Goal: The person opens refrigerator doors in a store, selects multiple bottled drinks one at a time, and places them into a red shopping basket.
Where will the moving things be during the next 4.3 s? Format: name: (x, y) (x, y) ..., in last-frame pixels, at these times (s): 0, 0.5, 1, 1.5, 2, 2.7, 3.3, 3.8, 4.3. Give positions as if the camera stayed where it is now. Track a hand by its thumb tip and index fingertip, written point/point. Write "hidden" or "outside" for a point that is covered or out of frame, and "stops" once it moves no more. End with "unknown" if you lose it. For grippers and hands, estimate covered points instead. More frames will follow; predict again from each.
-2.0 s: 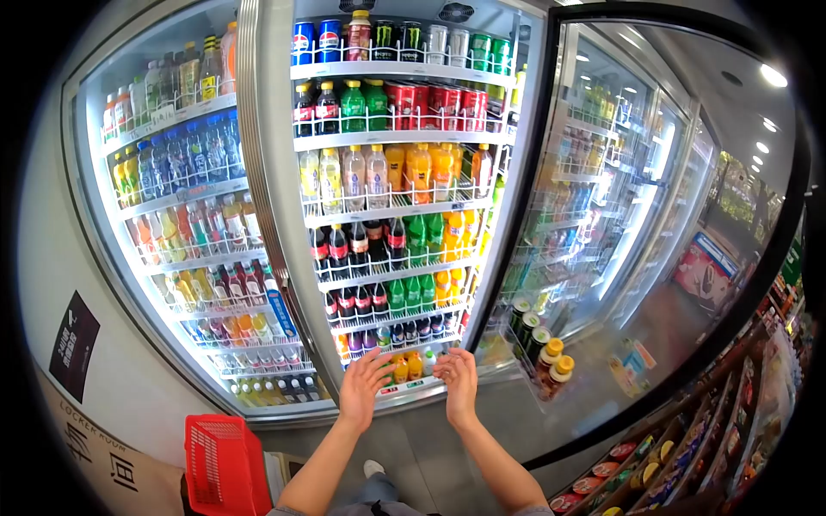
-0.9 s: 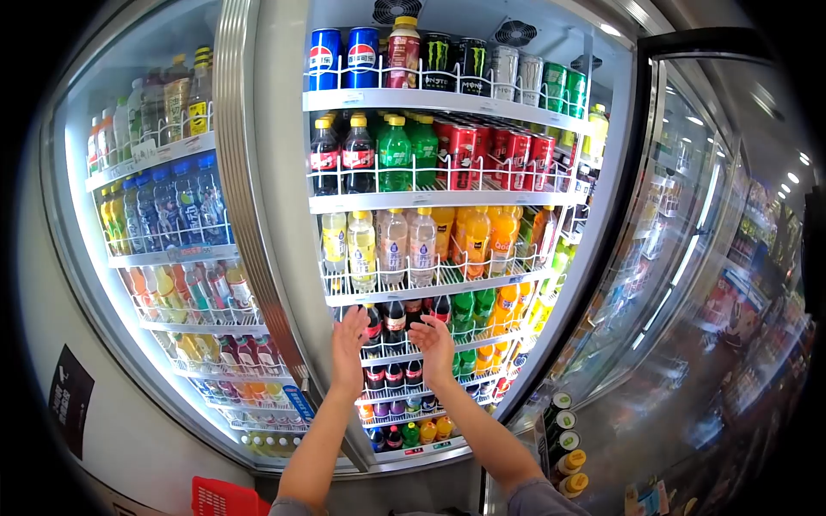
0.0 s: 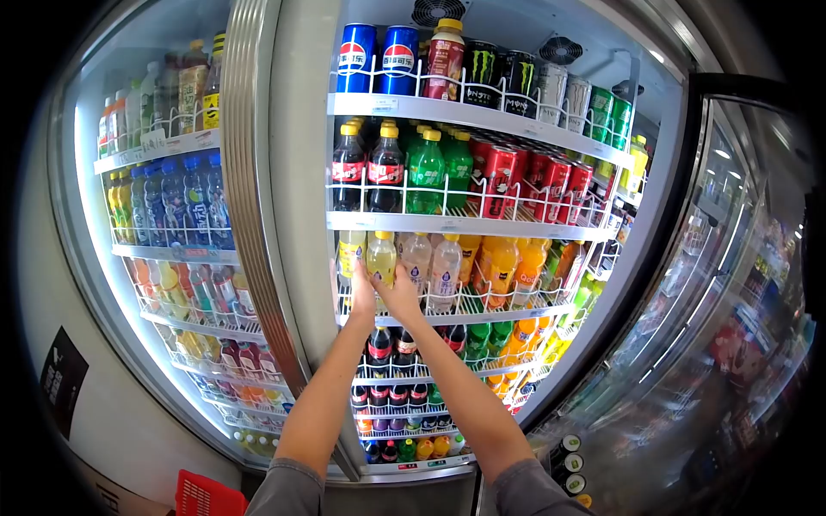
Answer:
yellow-label soda water bottle: (381, 261) (413, 286) (432, 377) (447, 469) outside (228, 473) (196, 465) (174, 493) outside
left hand: (355, 260)/(367, 257) (378, 296)/(384, 274) (412, 385)/(431, 380) (424, 486)/(450, 479) outside (203, 494)/(213, 476) (176, 483)/(185, 473) (169, 506)/(163, 494) outside
right hand: (372, 278)/(390, 260) (389, 302)/(414, 282) (440, 396)/(446, 373) outside/(449, 483) outside (213, 507)/(211, 476) (179, 488)/(184, 472) (167, 498)/(165, 491) outside

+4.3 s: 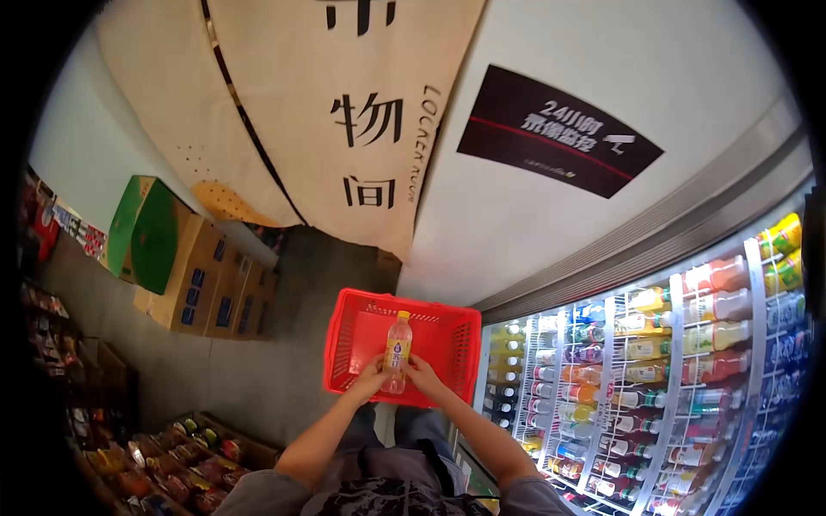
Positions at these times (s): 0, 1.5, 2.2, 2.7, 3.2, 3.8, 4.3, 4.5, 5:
yellow-label soda water bottle: (398, 353) (367, 342) (382, 349) (422, 368) stops
left hand: (395, 369)/(392, 354) (363, 370)/(368, 359) (376, 373)/(384, 363) (485, 454)/(496, 450) outside outside outside outside outside
right hand: (400, 364)/(399, 356) (363, 353)/(372, 343) (412, 381)/(415, 371) (500, 477)/(506, 464) outside outside outside outside outside

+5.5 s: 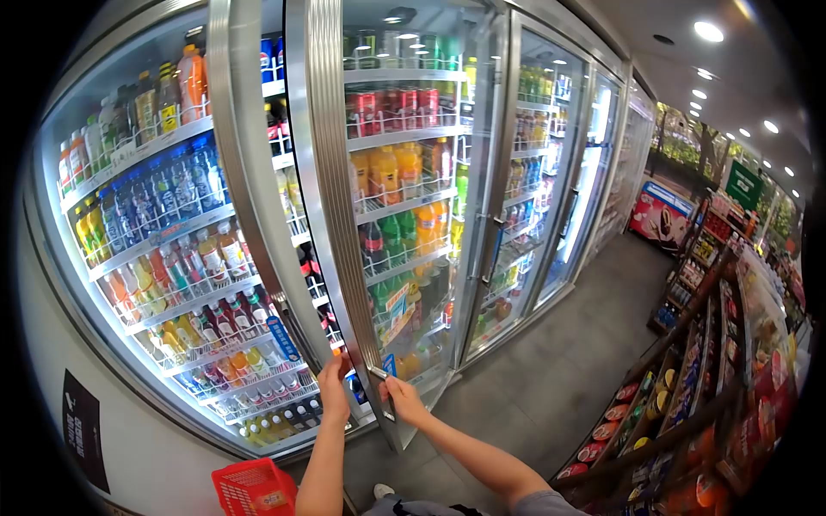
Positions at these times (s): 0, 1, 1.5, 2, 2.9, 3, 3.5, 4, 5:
pink-label soda water bottle: (325, 190) (325, 190) (325, 190) (325, 190) (327, 184) (326, 181) (345, 171) (401, 217) (357, 325)
glass refrigerator door: (413, 219) (595, 191) stops
left hand: (336, 360)/(346, 355) (441, 366)/(452, 355) (346, 277)/(351, 270) (312, 209)/(316, 203) (319, 187)/(319, 187) (320, 189)/(316, 185) (347, 186)/(335, 166) (388, 216)/(396, 208) (354, 354)/(338, 333)
right hand: (388, 379)/(383, 394) (512, 351)/(508, 346) (389, 278)/(384, 276) (355, 217)/(349, 216) (332, 186)/(333, 181) (334, 183)/(336, 181) (363, 184)/(360, 176) (394, 244)/(410, 218) (370, 354)/(359, 325)

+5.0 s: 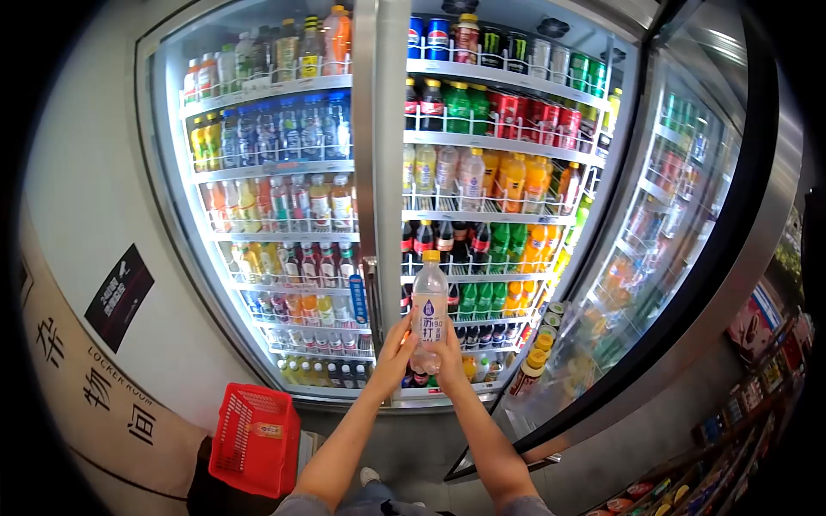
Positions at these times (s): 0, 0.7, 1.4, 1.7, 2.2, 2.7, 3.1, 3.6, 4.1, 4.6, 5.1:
pink-label soda water bottle: (430, 313) (327, 320) (252, 366) (244, 406) (255, 440) (269, 443) (268, 434) stops
glass refrigerator door: (652, 252) (652, 252) (652, 252) (652, 252) (652, 252) (652, 252) (652, 252) (652, 252) (652, 252) (652, 252) (489, 199)
left hand: (414, 338)/(409, 313) (327, 363)/(311, 326) (255, 382)/(254, 371) (252, 413)/(245, 408) (258, 435)/(257, 438) (278, 441)/(271, 445) (279, 436)/(273, 441) (250, 437)/(249, 436) (235, 385)/(235, 379) (323, 342)/(324, 335) (368, 307)/(367, 296)
right hand: (428, 345)/(432, 314) (331, 350)/(331, 318) (259, 380)/(255, 366) (250, 410)/(245, 406) (257, 435)/(256, 433) (275, 442)/(267, 437) (267, 432)/(267, 431) (255, 407)/(254, 406) (254, 373)/(249, 368) (350, 322)/(346, 316) (390, 285)/(395, 280)

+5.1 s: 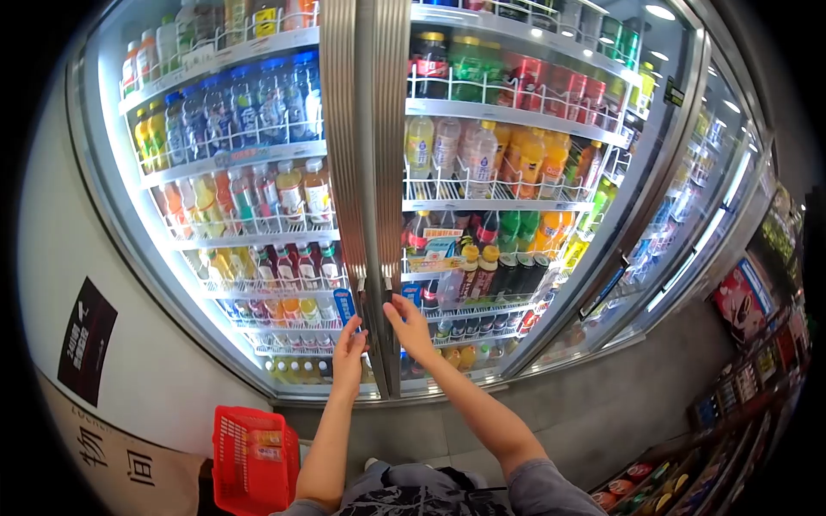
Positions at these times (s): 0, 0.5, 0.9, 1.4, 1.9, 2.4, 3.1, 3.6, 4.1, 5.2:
pink-label soda water bottle: (479, 159) (479, 159) (479, 159) (479, 159) (479, 159) (479, 159) (479, 159) (479, 159) (479, 159) (520, 197)
glass refrigerator door: (523, 200) (522, 191) (519, 198) (530, 196) (567, 214) (657, 308) (739, 287) stops
left hand: (361, 337)/(358, 320) (342, 331)/(349, 321) (340, 354)/(349, 347) (342, 354)/(352, 344) (425, 412)/(442, 409) (552, 481)/(557, 492) (495, 358)/(522, 358) (447, 225)/(467, 225) (462, 141)/(463, 141) (519, 233)/(515, 212)
right hand: (387, 308)/(392, 297) (362, 300)/(386, 311) (360, 298)/(384, 311) (392, 333)/(392, 350) (474, 440)/(459, 453) outside (553, 367)/(552, 361) (506, 268)/(500, 260) (508, 168)/(504, 160) (524, 209)/(523, 198)

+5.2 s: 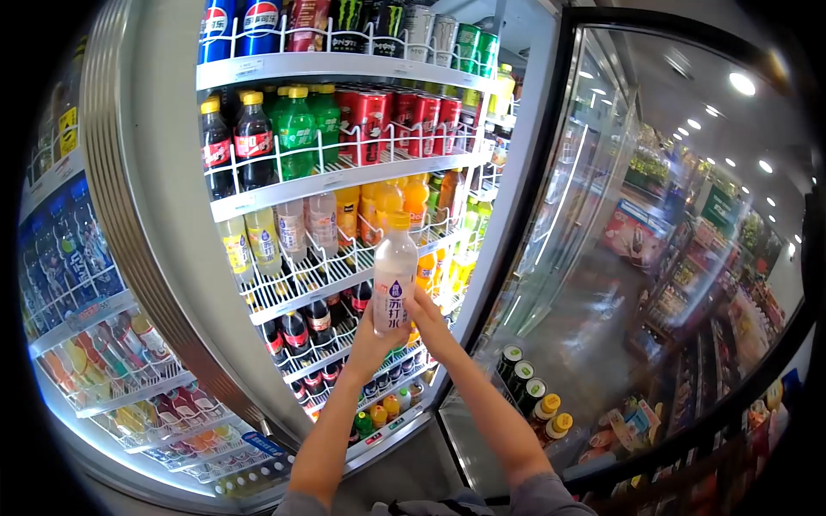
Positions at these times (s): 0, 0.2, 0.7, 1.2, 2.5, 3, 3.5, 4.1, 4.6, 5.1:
pink-label soda water bottle: (394, 277) (424, 300) (469, 399) (471, 464) outside outside hidden outside outside outside
left hand: (409, 329)/(394, 299) (430, 353)/(420, 324) (464, 437)/(471, 414) (492, 497)/(481, 481) outside outside unknown
right hand: (406, 300)/(398, 281) (434, 333)/(423, 312) (488, 453)/(473, 407) (502, 510)/(483, 476) outside outside unknown

